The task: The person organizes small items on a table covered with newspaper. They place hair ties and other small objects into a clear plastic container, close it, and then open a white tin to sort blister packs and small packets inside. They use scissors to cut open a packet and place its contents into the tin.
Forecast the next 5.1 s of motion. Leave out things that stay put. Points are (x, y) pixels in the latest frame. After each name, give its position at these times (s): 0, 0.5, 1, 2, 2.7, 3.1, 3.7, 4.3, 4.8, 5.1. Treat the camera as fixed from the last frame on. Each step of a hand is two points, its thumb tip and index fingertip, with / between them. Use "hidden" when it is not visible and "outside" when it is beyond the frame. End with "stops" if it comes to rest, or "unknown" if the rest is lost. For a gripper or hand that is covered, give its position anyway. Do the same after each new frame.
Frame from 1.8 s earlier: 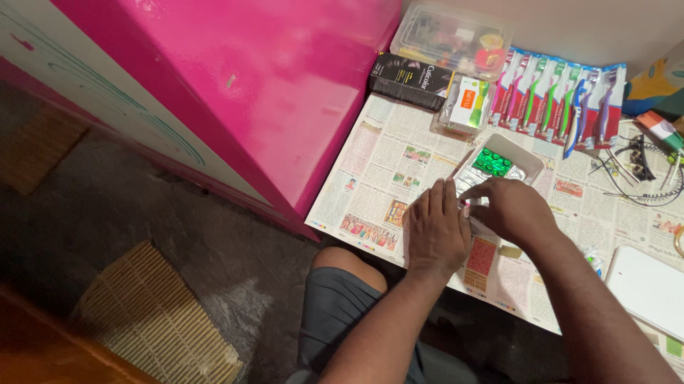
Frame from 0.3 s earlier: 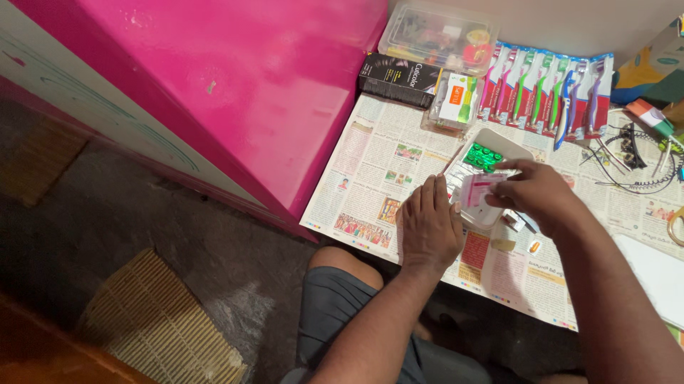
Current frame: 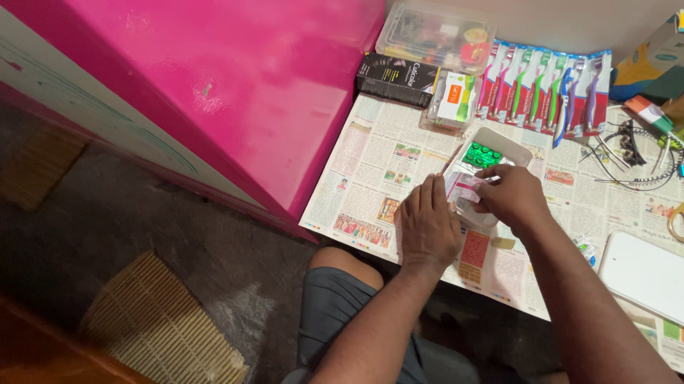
white blister pack with pink stripe: (468, 189) (461, 186) (475, 176) stops
small gold blister piece: (502, 243) (502, 243) (502, 243) (502, 243) (502, 243) (503, 240) (483, 187) (476, 186) (478, 191) (478, 192)
left hand: (454, 208)/(437, 174) (454, 205)/(439, 174) (454, 207)/(440, 175) (470, 217)/(444, 175) (485, 225)/(449, 199) (466, 212)/(447, 188) stops
right hand: (478, 187)/(480, 181) (467, 191)/(484, 191) (492, 169)/(495, 163) (561, 185)/(571, 183) (585, 242)/(594, 232) (503, 242)/(511, 236) (496, 187)/(497, 181) (490, 181)/(498, 180) (483, 197)/(483, 188) (495, 199)/(494, 192)

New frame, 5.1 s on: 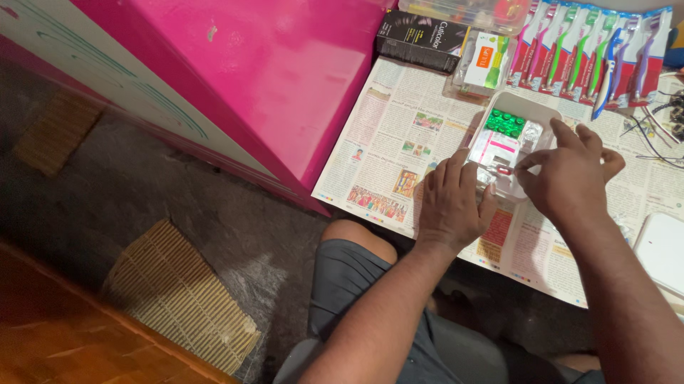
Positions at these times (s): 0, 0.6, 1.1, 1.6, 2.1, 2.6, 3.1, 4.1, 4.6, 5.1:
blue and silver blister strip: (555, 188) (555, 188) (555, 188) (555, 188) (555, 188) (555, 188) (555, 188) (555, 188) (585, 177) (519, 171)
left hand: (490, 188)/(473, 165) (490, 189)/(473, 166) (491, 188)/(472, 168) (490, 188)/(472, 165) (491, 187)/(472, 163) (493, 187)/(474, 166) (491, 187)/(472, 167) (490, 185)/(474, 164) (485, 185)/(471, 163) (473, 184)/(464, 154)
right hand: (522, 178)/(521, 171) (510, 179)/(514, 171) (538, 172)/(534, 164) (536, 175)/(544, 157) (512, 157)/(508, 153) (517, 161)/(497, 149) (536, 170)/(515, 169) (579, 176)/(597, 155) (579, 198)/(591, 189) (541, 189)/(544, 178)

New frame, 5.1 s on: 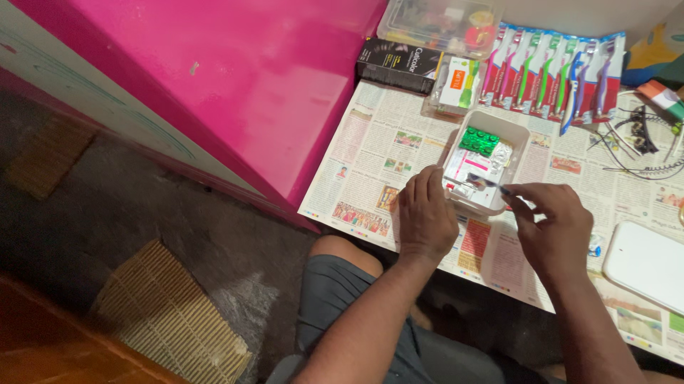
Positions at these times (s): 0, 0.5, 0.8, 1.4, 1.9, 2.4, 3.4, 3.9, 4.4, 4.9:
blue and silver blister strip: (487, 183) (465, 188) (463, 187) (468, 190) (468, 191) (465, 186) (470, 192) (464, 189) stops
right hand: (512, 199)/(513, 189) (494, 198)/(483, 186) (511, 202)/(477, 192) (517, 202)/(493, 178) (508, 204)/(486, 179) (495, 202)/(477, 174) (522, 201)/(490, 175) (479, 196)/(482, 184) (472, 191)/(476, 181) (473, 193)/(496, 181)

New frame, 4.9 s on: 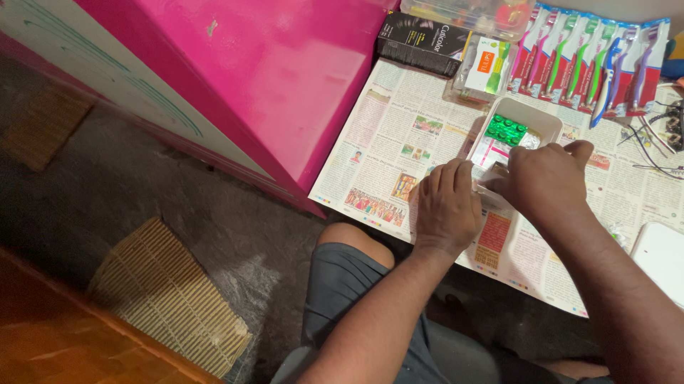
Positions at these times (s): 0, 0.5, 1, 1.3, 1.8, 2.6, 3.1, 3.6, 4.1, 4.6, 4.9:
small foil pill packet with red print: hidden hidden hidden hidden hidden (547, 197) (541, 204) (566, 177) (503, 124) (498, 128) (498, 128)
right hand: (494, 187)/(519, 176) (504, 180)/(519, 174) (486, 174)/(517, 181) (488, 177)/(519, 181) (524, 174)/(520, 150) (572, 180)/(587, 161) (550, 215)/(557, 199) (576, 190)/(589, 174) (509, 124)/(521, 124) (579, 198)/(594, 192) (555, 239)/(571, 225)

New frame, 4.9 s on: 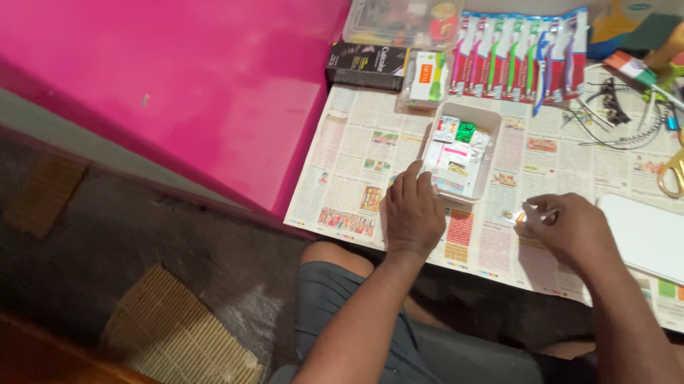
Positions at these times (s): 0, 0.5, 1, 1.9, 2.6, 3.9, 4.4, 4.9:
single round pill blister: (509, 215) (509, 215) (515, 201) (627, 169) (632, 163) (647, 165) (647, 161) (634, 155)
right hand: (524, 223)/(538, 207) (554, 214)/(562, 200) (518, 207)/(519, 204) (639, 183)/(627, 161) (637, 177)/(633, 158) (650, 167)/(645, 164) (653, 166)/(642, 168) (650, 158)/(636, 157)

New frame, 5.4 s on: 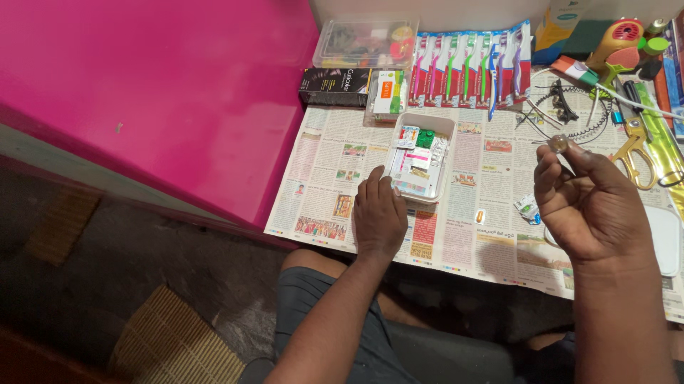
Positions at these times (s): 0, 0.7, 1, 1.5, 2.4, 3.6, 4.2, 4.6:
single round pill blister: (559, 144) (548, 149) (550, 148) (546, 148) (542, 152) (501, 172) (468, 177) (463, 184)
right hand: (576, 148)/(563, 147) (566, 152)/(553, 155) (566, 151)/(557, 155) (573, 149)/(566, 151) (534, 162)/(552, 145) (497, 184)/(504, 167) (470, 187)/(475, 175) (465, 192)/(469, 184)

